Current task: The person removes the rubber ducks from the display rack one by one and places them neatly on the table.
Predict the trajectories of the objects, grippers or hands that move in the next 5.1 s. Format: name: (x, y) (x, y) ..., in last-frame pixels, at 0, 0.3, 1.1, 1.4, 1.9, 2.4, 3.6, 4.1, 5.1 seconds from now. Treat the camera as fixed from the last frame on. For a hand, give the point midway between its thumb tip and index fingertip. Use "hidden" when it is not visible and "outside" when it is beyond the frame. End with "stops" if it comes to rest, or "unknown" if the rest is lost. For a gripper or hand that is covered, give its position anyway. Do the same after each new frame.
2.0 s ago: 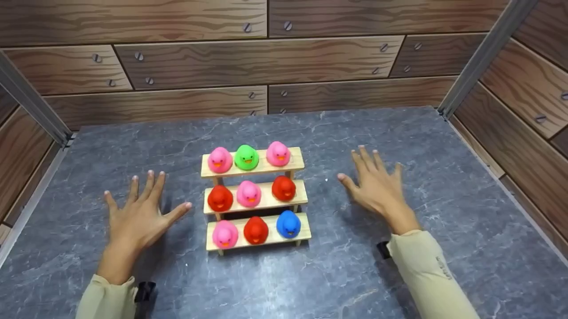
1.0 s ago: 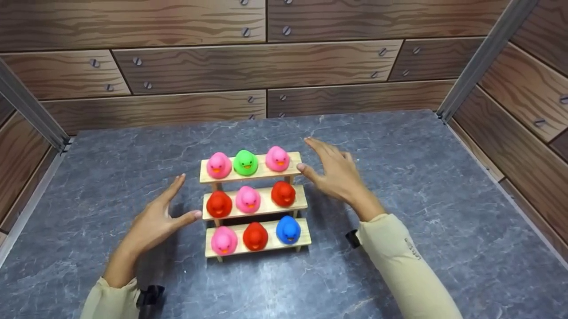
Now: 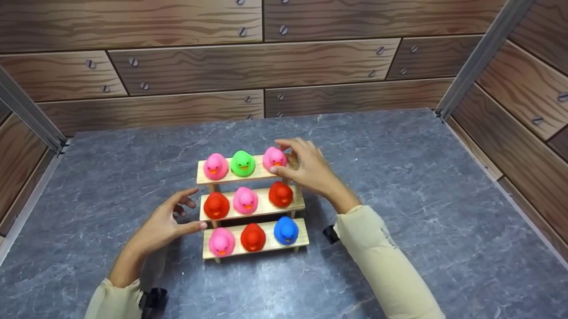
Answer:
pink rubber duck: (274, 159) (274, 159) (281, 157) (293, 156) (319, 161) (334, 167) (329, 180) (326, 180) (324, 183)
right hand: (283, 160) (281, 163) (291, 163) (304, 163) (329, 167) (342, 173) (337, 183) (336, 184) (338, 179)

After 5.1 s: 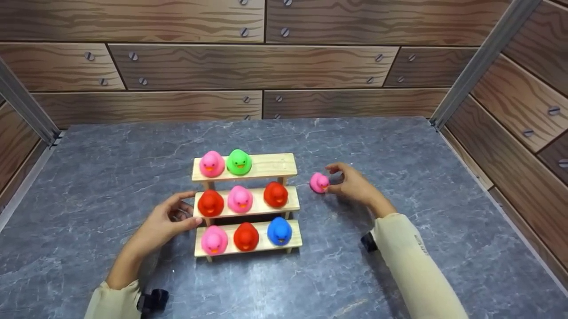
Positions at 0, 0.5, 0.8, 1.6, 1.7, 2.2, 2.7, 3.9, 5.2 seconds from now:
right hand: (333, 182) (335, 171) (329, 166) (304, 160) (298, 160) (274, 159) (263, 160) (245, 167) (253, 163)

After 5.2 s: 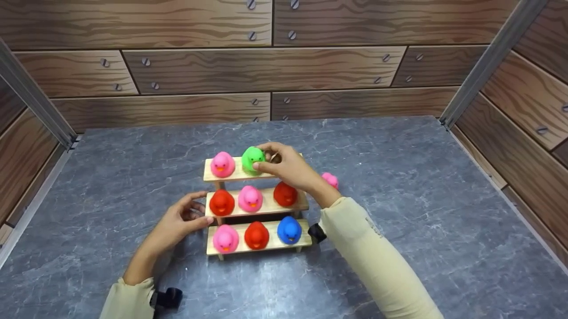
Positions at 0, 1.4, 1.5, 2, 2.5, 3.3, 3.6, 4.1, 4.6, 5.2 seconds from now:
green rubber duck: (254, 159) (319, 145) (325, 146) (348, 147) (352, 158) (351, 173) (351, 177) (350, 180) stops
right hand: (263, 163) (328, 151) (334, 152) (356, 152) (360, 163) (359, 177) (360, 180) (358, 184) stops

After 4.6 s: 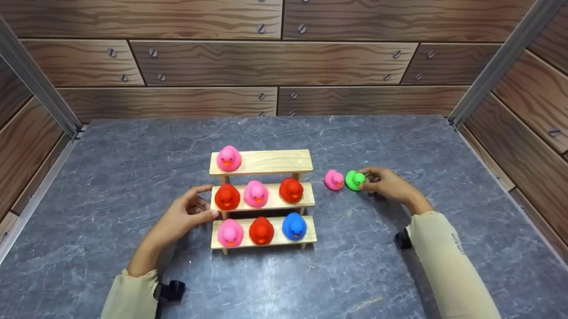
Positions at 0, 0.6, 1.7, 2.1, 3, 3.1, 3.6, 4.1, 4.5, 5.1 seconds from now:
right hand: (364, 185) (364, 183) (347, 164) (322, 162) (274, 160) (270, 160) (256, 160) (243, 161) (235, 163) (235, 166)

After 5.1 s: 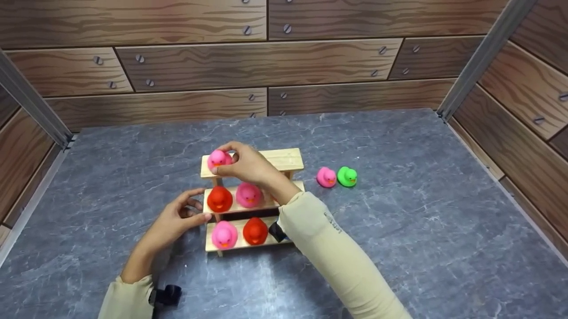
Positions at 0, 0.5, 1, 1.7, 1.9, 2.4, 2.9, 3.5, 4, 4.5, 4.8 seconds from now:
pink rubber duck: (219, 161) (219, 161) (221, 163) (247, 153) (258, 148) (292, 137) (322, 135) (355, 135) (369, 145) (368, 160) (368, 165)
right hand: (227, 168) (229, 166) (231, 166) (259, 157) (270, 154) (303, 144) (333, 141) (365, 140) (378, 152) (379, 165) (378, 170)

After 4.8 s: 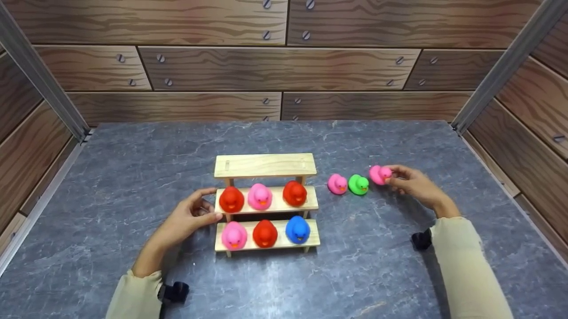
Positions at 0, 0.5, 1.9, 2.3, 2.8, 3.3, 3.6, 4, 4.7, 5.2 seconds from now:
right hand: (390, 180) (390, 184) (389, 185) (391, 180) (378, 178) (349, 190) (337, 196) (327, 198) (306, 196) (299, 197)

